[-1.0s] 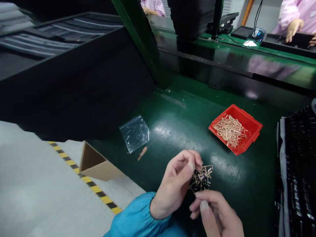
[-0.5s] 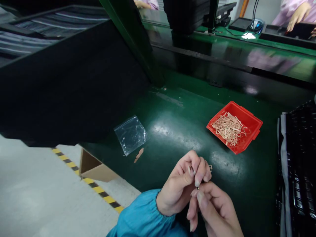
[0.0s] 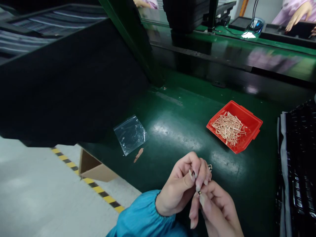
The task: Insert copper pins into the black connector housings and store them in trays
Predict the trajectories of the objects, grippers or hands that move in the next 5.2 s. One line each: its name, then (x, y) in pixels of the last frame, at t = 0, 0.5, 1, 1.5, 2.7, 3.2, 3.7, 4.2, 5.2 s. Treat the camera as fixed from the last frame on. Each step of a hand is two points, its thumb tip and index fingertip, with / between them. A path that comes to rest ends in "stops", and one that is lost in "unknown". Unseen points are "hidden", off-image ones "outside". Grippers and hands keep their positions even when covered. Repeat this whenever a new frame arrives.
copper pin strip: (198, 189) (198, 190) (208, 189) hidden hidden hidden hidden hidden hidden
black connector housing: hidden hidden hidden hidden hidden hidden (240, 191) (233, 193) (235, 193)
left hand: (198, 173)/(193, 179) (198, 173)/(197, 175) (213, 192)/(216, 187) (134, 155)/(161, 135) unknown

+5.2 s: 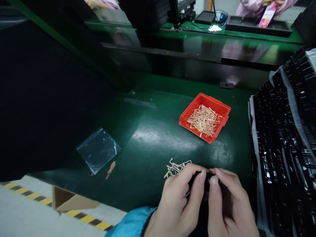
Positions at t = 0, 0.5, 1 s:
black connector housing: (206, 182) (199, 180) (202, 190)
left hand: (204, 173)/(213, 176) (192, 175)/(199, 179) (196, 177)/(203, 189)
right hand: (215, 182)/(214, 172) (210, 181)/(220, 161) (220, 185)/(224, 176)

